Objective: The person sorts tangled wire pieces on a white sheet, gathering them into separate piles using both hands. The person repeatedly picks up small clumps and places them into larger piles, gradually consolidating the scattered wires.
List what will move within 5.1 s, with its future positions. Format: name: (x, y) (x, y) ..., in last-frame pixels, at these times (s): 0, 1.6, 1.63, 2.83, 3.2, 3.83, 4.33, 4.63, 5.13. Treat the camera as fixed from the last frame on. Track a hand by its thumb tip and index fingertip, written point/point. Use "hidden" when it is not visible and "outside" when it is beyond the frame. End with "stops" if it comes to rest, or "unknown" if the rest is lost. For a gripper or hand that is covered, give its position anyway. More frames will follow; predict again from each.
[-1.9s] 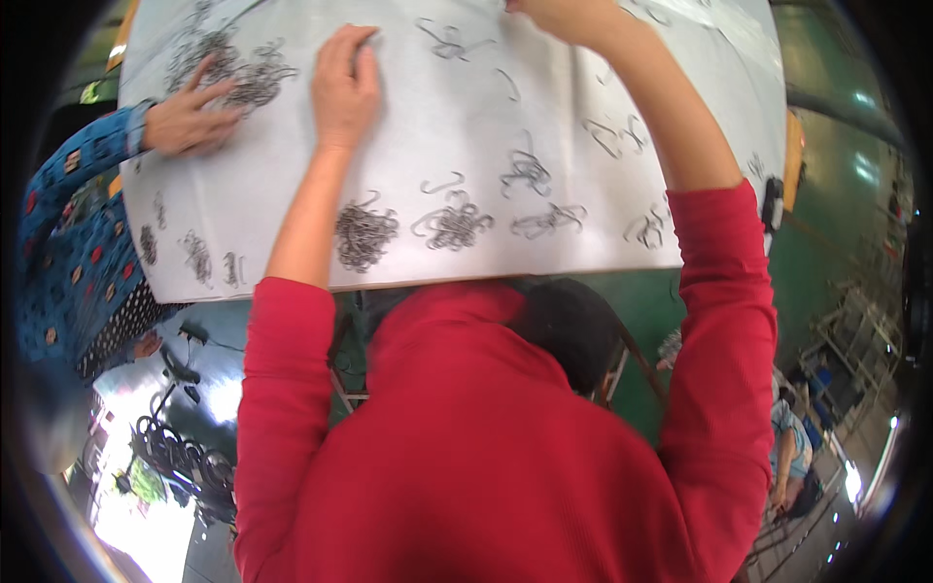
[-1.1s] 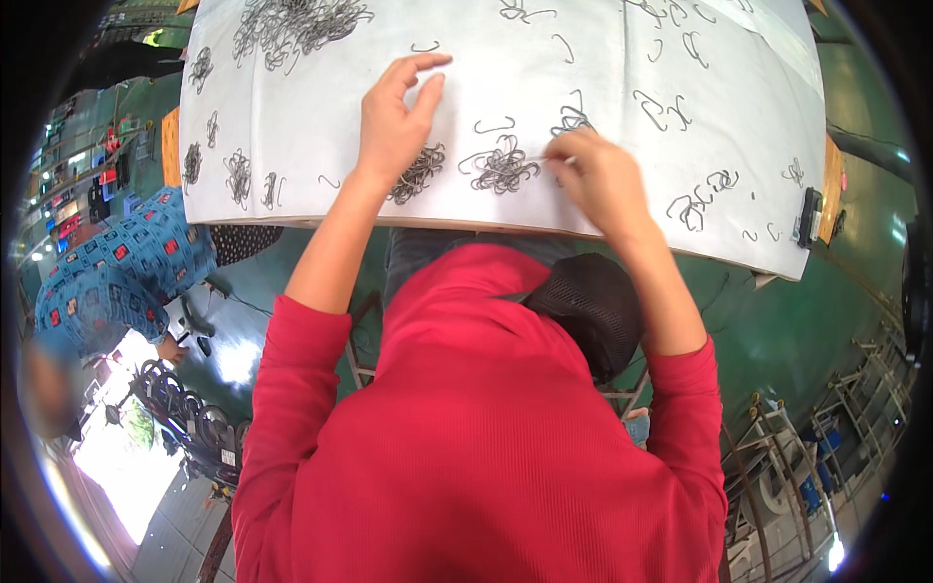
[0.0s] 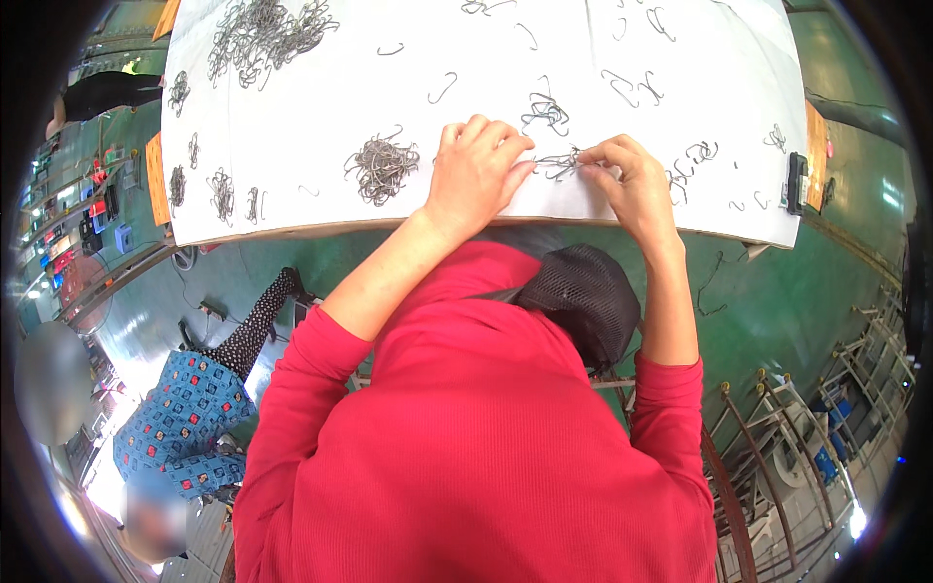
long dark wire hook: (442, 89) (442, 89) (442, 89) (455, 52) (527, 66) hidden hidden hidden hidden
long dark wire hook: hidden (660, 20) (660, 20) (660, 20) (660, 20) (668, 48) (560, 129) hidden hidden
left hand: (527, 163)/(527, 146) (408, 45)/(403, 34) (410, 44)/(406, 32) (422, 46)/(414, 40) (434, 52)/(417, 41) (402, 57)/(394, 37) (366, 70)/(362, 50) (366, 72)/(373, 62) (388, 32)/(427, 33)
right hand: (592, 168)/(591, 155) (472, 1)/(480, 0) (474, 12)/(481, 11) (471, 78)/(474, 69) (532, 104)/(536, 94) (674, 49)/(676, 48) (571, 129)/(575, 131) (412, 45)/(411, 43) outside

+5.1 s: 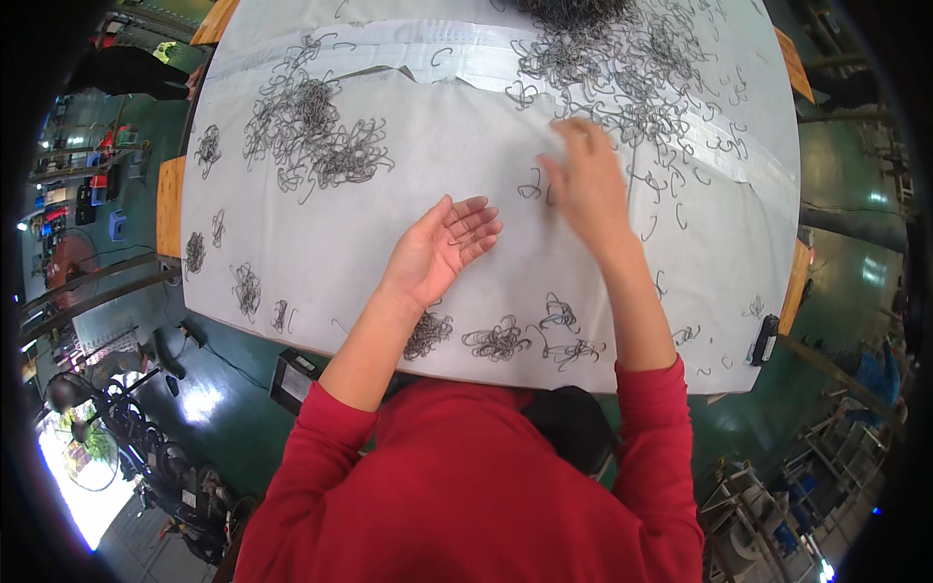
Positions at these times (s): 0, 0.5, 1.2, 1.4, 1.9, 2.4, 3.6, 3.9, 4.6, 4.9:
curved dark wire hook: (442, 55) (442, 55) (441, 56) (449, 117) (471, 168) stops
left hand: (445, 197)/(480, 204) (429, 188)/(458, 190) (435, 188)/(467, 191) (434, 191)/(467, 192) (434, 187)/(465, 188) (430, 191)/(461, 192) (429, 190)/(462, 192) (432, 190)/(465, 192) (429, 187)/(458, 188) (431, 196)/(456, 199)
right hand: (539, 166)/(552, 137) (543, 98)/(542, 96) (485, 65)/(463, 55) (495, 86)/(475, 74) (590, 106)/(596, 84) (545, 153)/(558, 112) (514, 91)/(511, 77) (524, 57)/(531, 55) (533, 125)/(540, 128) (532, 117)/(543, 120)

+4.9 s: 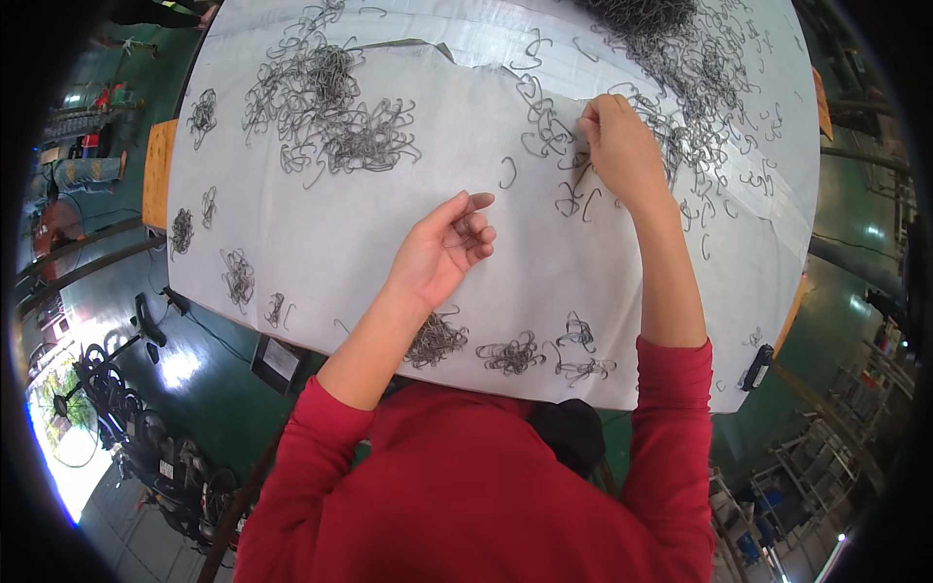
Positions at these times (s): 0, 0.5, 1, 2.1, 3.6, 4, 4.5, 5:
small bunch of dark wire hooks: (466, 233) (473, 232) (482, 233) (458, 235) (477, 243) (476, 241) (543, 253) (619, 206)
left hand: (460, 195)/(486, 201) (477, 204)/(498, 197) (476, 197)/(502, 199) (448, 200)/(476, 199) (466, 210)/(489, 210) (466, 209)/(488, 210) (541, 215)/(559, 225) (625, 172)/(641, 186)
right hand: (576, 122)/(587, 126) (602, 123)/(608, 122) (615, 193)/(617, 187) (585, 224)/(596, 198) (603, 206)/(636, 167) (601, 203)/(628, 170) (704, 190)/(701, 196) (714, 193)/(719, 196)

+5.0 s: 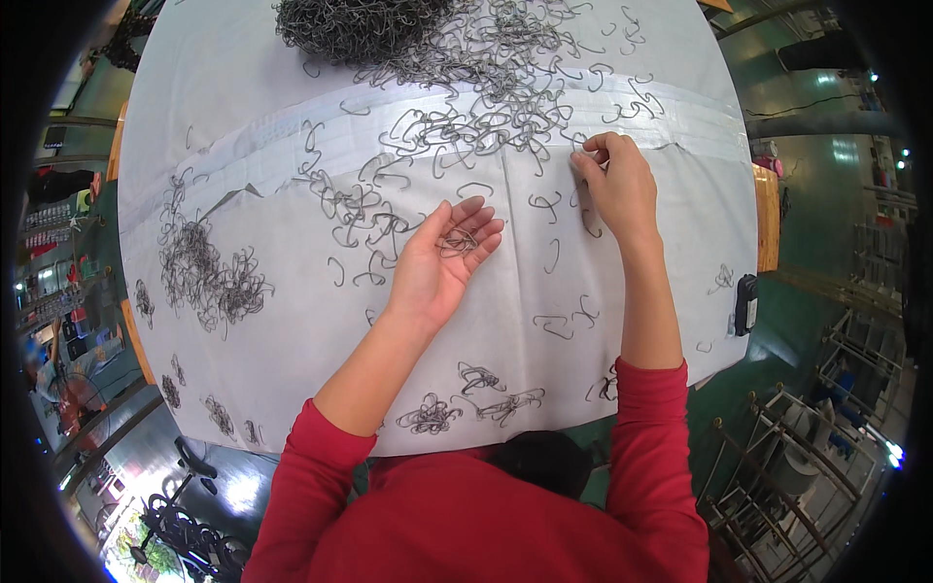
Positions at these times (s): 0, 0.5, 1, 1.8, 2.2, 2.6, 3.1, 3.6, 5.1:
small bunch of dark wire hooks: (458, 240) (482, 223) (485, 223) (377, 293) (381, 288) (383, 288) (365, 307) (360, 308) (346, 330)
left hand: (444, 204)/(477, 204) (469, 185)/(505, 187) (470, 186)/(505, 187) (360, 264)/(389, 254) (360, 261)/(394, 253) (364, 262)/(397, 252) (344, 280)/(377, 269) (337, 283)/(369, 271) (324, 307)/(354, 293)
right hand: (580, 156)/(590, 154) (547, 175)/(549, 173) (560, 184)/(553, 175) (598, 250)/(592, 222) (603, 229)/(591, 199) (550, 191)/(522, 161) (524, 186)/(496, 165) (489, 168)/(456, 155) (438, 126)/(448, 123)

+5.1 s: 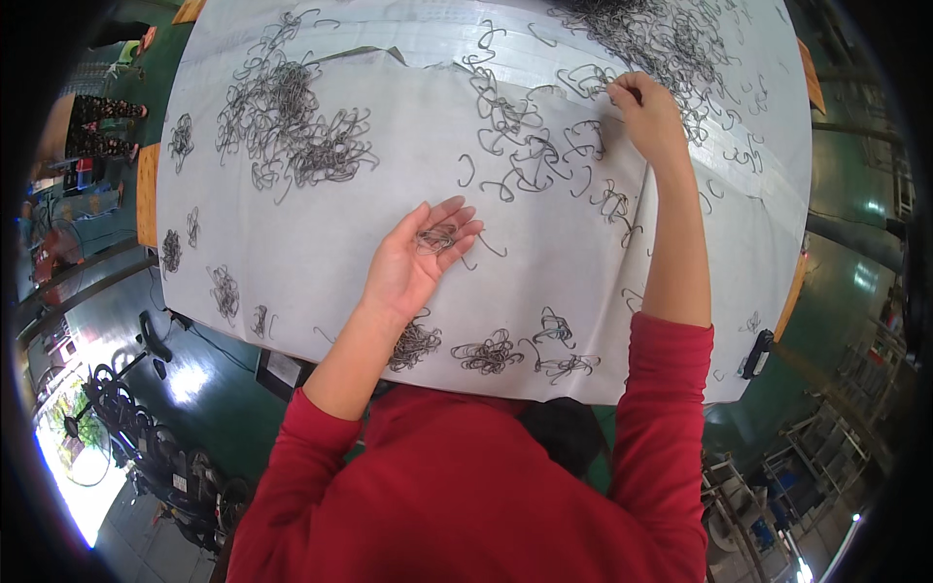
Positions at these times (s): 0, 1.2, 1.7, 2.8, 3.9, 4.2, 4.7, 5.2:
small bunch of dark wire hooks: (437, 238) (446, 228) hidden (443, 229) (434, 230) (437, 235) (469, 258) (510, 255)
right hand: (602, 90)/(606, 92) (613, 183)/(610, 193) (514, 354)/(518, 349) (623, 143)/(622, 135) (630, 234)/(631, 218) (623, 206)/(621, 199) (618, 206)/(621, 201) (562, 238)/(559, 226)

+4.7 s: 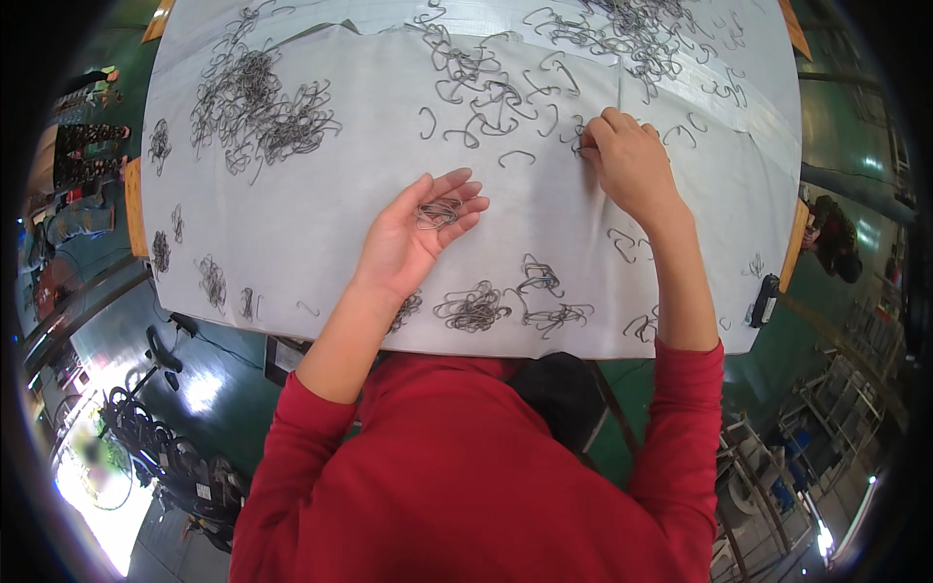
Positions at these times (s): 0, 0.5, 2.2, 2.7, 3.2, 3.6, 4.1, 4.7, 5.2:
small bunch of dark wire hooks: (439, 211) (481, 204) (391, 201) stops
left hand: (424, 177)/(463, 176) (467, 167)/(509, 172) (375, 171)/(414, 165) (375, 171)/(415, 165) (375, 171)/(416, 165) (376, 170)/(417, 164) (378, 167)/(417, 159) (378, 170)/(419, 164) (378, 172)/(421, 169)
right hand: (593, 146)/(595, 140) (529, 177)/(525, 165) (525, 69)/(497, 65) (510, 83)/(491, 82) (501, 84)/(493, 77) (519, 102)/(520, 97) (500, 280)/(490, 271) (509, 129)/(475, 111) (485, 26)/(439, 6)

